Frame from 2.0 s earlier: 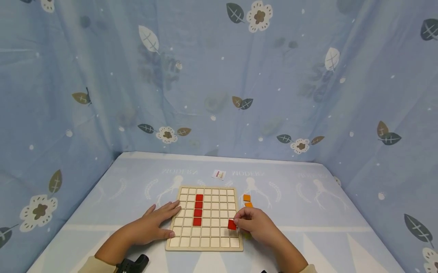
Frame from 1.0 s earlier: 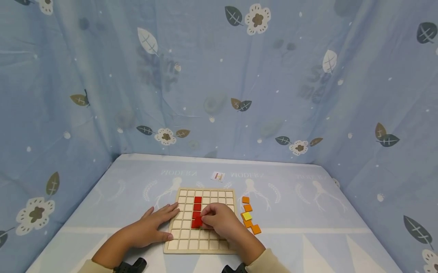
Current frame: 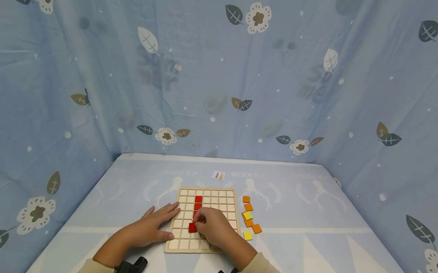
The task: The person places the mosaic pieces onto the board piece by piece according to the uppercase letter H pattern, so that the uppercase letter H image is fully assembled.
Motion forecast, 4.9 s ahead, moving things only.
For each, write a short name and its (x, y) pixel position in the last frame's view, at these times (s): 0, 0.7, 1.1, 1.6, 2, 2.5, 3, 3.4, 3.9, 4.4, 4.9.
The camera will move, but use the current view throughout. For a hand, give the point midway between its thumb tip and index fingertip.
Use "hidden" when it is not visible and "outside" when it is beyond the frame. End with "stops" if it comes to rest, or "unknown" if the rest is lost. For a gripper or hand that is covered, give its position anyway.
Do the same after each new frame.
yellow square mosaic tile: (248, 216) (248, 216) (248, 216) (248, 216) (248, 216) (248, 216) (248, 216) (248, 216) (249, 217) (244, 209) (220, 207)
right hand: (193, 226) (195, 231) (196, 232) (196, 233) (195, 234) (212, 215) (245, 211) (244, 214) (247, 213) (243, 206) (219, 204)

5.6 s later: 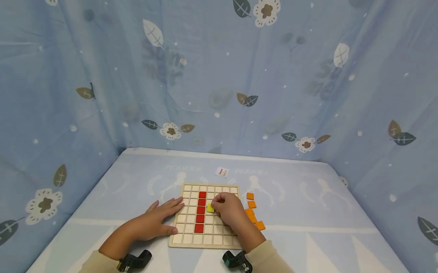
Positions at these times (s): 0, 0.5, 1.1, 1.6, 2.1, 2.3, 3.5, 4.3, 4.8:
right hand: (209, 205) (209, 208) (210, 209) (209, 210) (208, 211) (209, 209) (252, 214) (249, 233) (248, 230)

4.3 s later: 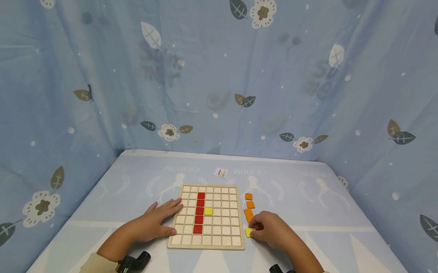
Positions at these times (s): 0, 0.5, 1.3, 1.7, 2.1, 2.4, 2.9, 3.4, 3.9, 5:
yellow square mosaic tile: (249, 233) (249, 231) (225, 211) (218, 210) stops
right hand: (248, 234) (247, 230) (225, 210) (217, 207) (217, 210) (217, 210) (217, 211) (230, 200) (249, 204) (251, 204)

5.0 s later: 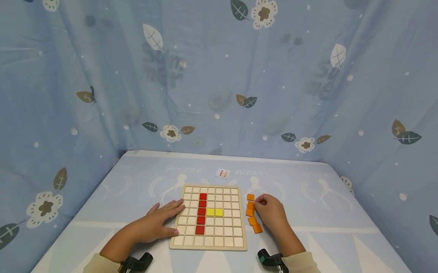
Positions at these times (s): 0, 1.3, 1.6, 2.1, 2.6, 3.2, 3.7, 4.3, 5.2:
orange square mosaic tile: (251, 206) (235, 197) (229, 194) (227, 197) stops
right hand: (253, 204) (235, 196) (230, 193) (229, 194) (228, 195) (230, 194) (248, 189) (250, 198) (252, 196)

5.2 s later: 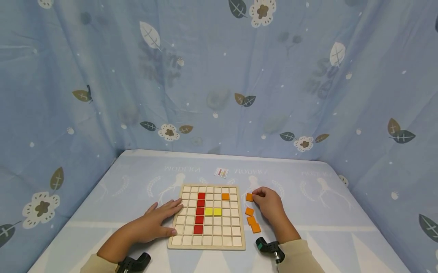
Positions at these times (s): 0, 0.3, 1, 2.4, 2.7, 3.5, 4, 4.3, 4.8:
orange square mosaic tile: (250, 197) (246, 197) (226, 203) stops
orange square mosaic tile: (250, 212) (250, 212) hidden hidden hidden (249, 211) (249, 210) (248, 209) (234, 205)
right hand: (250, 195) (246, 195) (226, 201) (227, 201) (233, 197) (248, 211) (248, 211) (248, 207) (234, 204)

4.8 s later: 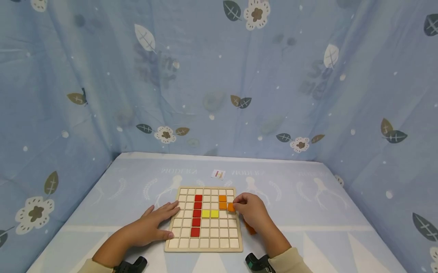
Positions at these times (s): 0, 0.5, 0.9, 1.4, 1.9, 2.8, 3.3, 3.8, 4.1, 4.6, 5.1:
orange square mosaic tile: (231, 207) (223, 213) stops
orange square mosaic tile: (248, 222) (248, 222) (248, 222) (248, 222) (248, 222) (250, 223) (251, 222) (249, 219) (237, 217) (225, 218) (223, 222)
right hand: (231, 205) (222, 211) (223, 213) (224, 213) (240, 207) (250, 221) (251, 221) (248, 218) (237, 215) (224, 217) (223, 221)

